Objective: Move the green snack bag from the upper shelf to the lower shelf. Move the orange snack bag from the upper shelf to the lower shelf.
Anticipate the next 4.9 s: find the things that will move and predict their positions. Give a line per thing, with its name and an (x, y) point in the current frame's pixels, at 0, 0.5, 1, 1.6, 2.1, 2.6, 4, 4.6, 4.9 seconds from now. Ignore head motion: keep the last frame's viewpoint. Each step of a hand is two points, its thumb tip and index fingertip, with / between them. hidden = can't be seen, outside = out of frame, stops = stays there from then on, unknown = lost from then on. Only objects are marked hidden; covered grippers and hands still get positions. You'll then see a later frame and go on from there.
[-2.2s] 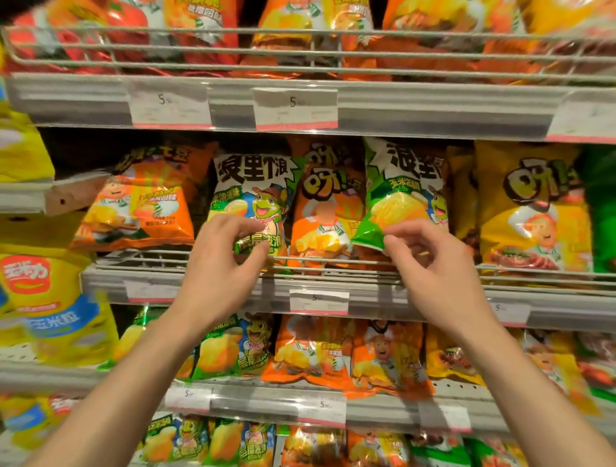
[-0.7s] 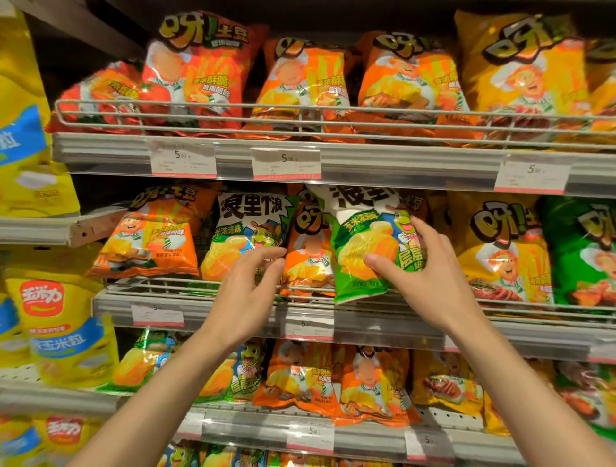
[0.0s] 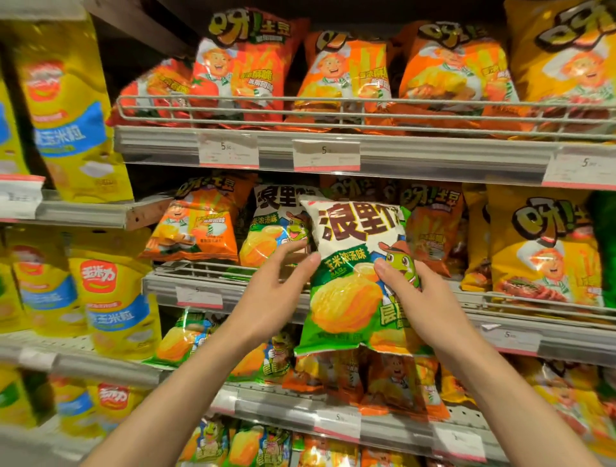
green and white turtle snack bag: (361, 277) (337, 272) (335, 270) (416, 281) (519, 292) (550, 301) (368, 249) (328, 243) (264, 234)
orange chef snack bag: (199, 218) (205, 214) (206, 213) (306, 240) (404, 230) (438, 235) (432, 240) stops
left hand: (319, 257)/(314, 240) (192, 222)/(141, 226) (190, 212)/(163, 222) (290, 250)/(261, 245) (393, 234)/(357, 230) (409, 244)/(395, 235) (364, 248)/(330, 229) (319, 240)/(283, 225) (247, 225)/(223, 210)
right hand: (381, 262)/(378, 260) (353, 258)/(358, 254) (350, 256)/(359, 249) (438, 271)/(435, 263) (555, 283)/(540, 269) (586, 293)/(571, 280) (437, 285)/(441, 257) (440, 276)/(441, 270) (381, 258)/(382, 256)

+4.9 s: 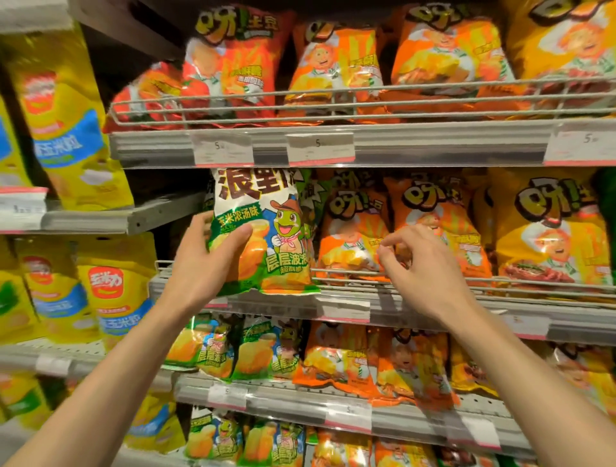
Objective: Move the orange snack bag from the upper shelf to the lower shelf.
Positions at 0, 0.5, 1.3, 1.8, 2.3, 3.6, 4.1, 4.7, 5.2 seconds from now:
green and white turtle snack bag: (263, 231) (210, 217) (210, 215) (215, 219) (211, 230) stops
left hand: (246, 224)/(221, 210) (194, 202)/(167, 177) (188, 203)/(183, 192) (231, 236)/(206, 204) (266, 233)/(253, 211) (287, 216)/(286, 213) outside outside outside
right hand: (382, 249)/(384, 247) (288, 239)/(314, 219) (308, 232)/(321, 216) (286, 238)/(307, 225) (343, 249)/(360, 234) (442, 242)/(434, 243) outside outside outside

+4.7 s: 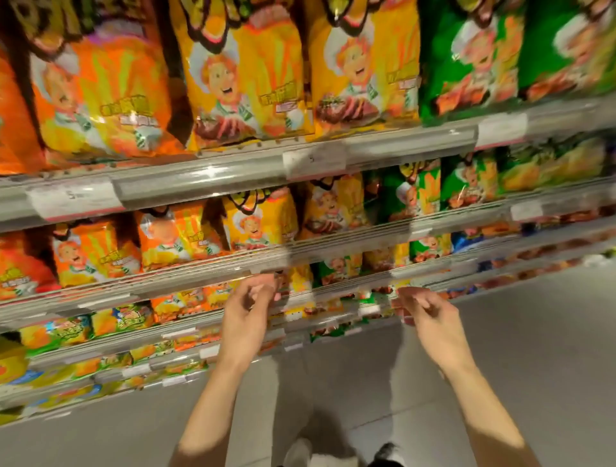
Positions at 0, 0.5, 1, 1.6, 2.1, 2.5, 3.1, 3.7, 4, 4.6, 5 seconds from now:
yellow chef snack bag: (385, 257) (385, 257) (385, 257) (385, 257) (381, 231) (384, 229) (388, 229) (419, 239) (426, 238) (403, 247) (372, 250)
green chef snack bag: (337, 268) (337, 268) (337, 268) (337, 268) (342, 250) (342, 251) (341, 249) (370, 243) (382, 237) stops
left hand: (269, 283)/(276, 278) (390, 274)/(395, 271) (359, 267)/(346, 258) (354, 264)/(331, 247) (347, 258)/(326, 246) (350, 259)/(320, 245) (345, 257)/(319, 245) (374, 247)/(350, 232) (397, 245)/(369, 229) (393, 258)/(389, 250) (390, 274)/(368, 252)
right hand: (404, 298)/(397, 303) (474, 267)/(471, 270) (419, 252)/(416, 257) (397, 252)/(404, 236) (395, 242)/(403, 228) (400, 240)/(407, 223) (410, 234)/(408, 227) (445, 244)/(437, 240) (452, 243)/(442, 245) (432, 254)/(426, 244) (402, 257)/(393, 241)

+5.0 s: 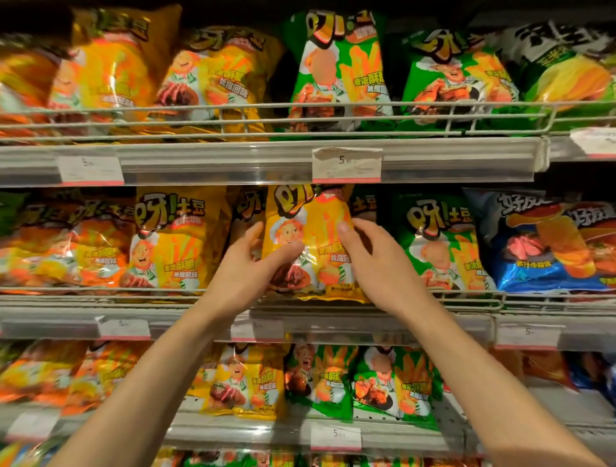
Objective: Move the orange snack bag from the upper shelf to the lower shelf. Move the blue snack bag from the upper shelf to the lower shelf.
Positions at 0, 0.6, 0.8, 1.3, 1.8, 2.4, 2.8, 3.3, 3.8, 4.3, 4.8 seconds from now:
yellow chef snack bag: (310, 243) (261, 238) (262, 237) (263, 227) stops
left hand: (304, 242)/(284, 217) (245, 242)/(232, 234) (268, 231)/(227, 209) (264, 237)/(236, 211) (282, 243)/(261, 207) (308, 280)/(302, 266) (309, 304)/(303, 289) (428, 297)/(415, 280) (601, 283)/(567, 253) (598, 285)/(574, 250) (604, 259)/(562, 225)
right hand: (341, 223)/(342, 220) (351, 257)/(360, 235) (351, 255)/(358, 235) (350, 256)/(357, 235) (404, 260)/(429, 235) (407, 274)/(421, 244) (432, 325)/(442, 296) (588, 322)/(586, 294) outside outside outside

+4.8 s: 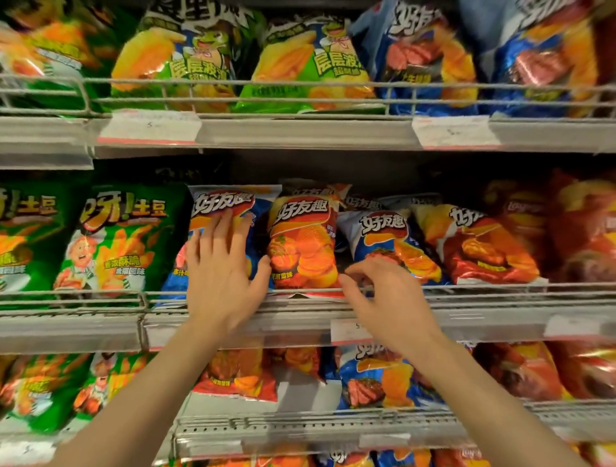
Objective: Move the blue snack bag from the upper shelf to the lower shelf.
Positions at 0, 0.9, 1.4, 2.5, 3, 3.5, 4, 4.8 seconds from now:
blue chip bag: (223, 236) (223, 236) (226, 242) (334, 226) (345, 227) (348, 229) (428, 218) (444, 229)
red-orange chip bag: (476, 245) (476, 245) (476, 245) (452, 237) (467, 245) (472, 218) (542, 227) (475, 227)
left hand: (265, 254)/(242, 219) (262, 258)/(242, 220) (219, 236)/(180, 225) (339, 220)/(309, 219) (351, 221)/(316, 223) (334, 228)/(323, 219) (424, 204)/(392, 204) (436, 203)/(438, 207)
right hand: (341, 275)/(346, 278) (378, 244)/(406, 248) (380, 246)/(405, 247) (452, 230)/(479, 222) (475, 243)/(514, 240) (492, 214)/(522, 213) (583, 225)/(592, 227) (511, 223)/(529, 211)

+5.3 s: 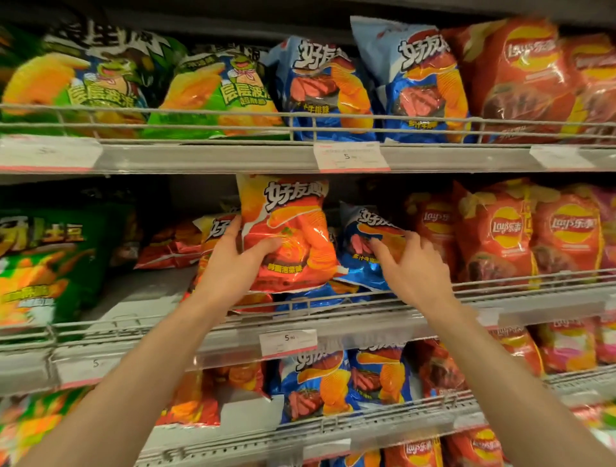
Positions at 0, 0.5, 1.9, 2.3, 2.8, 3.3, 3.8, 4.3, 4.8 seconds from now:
blue chip bag: (373, 246) (389, 253) (391, 257) stops
red-orange chip bag: (286, 234) (274, 240) (144, 252) (151, 258) (151, 258) (156, 265) (143, 268) stops
left hand: (278, 236)/(256, 210) (261, 242)/(230, 217) (125, 261)/(107, 231) (141, 275)/(124, 245) (157, 272)/(144, 231) (173, 265)/(169, 233) (211, 263)/(211, 235) (234, 276)/(225, 240) (223, 273)/(210, 248)
right hand: (375, 241)/(404, 240) (395, 262)/(412, 234) (231, 280)/(252, 247) (258, 278)/(263, 246) (252, 272)/(261, 238) (248, 271)/(255, 242) (304, 265)/(311, 243) (306, 272)/(320, 249) (311, 275)/(324, 262)

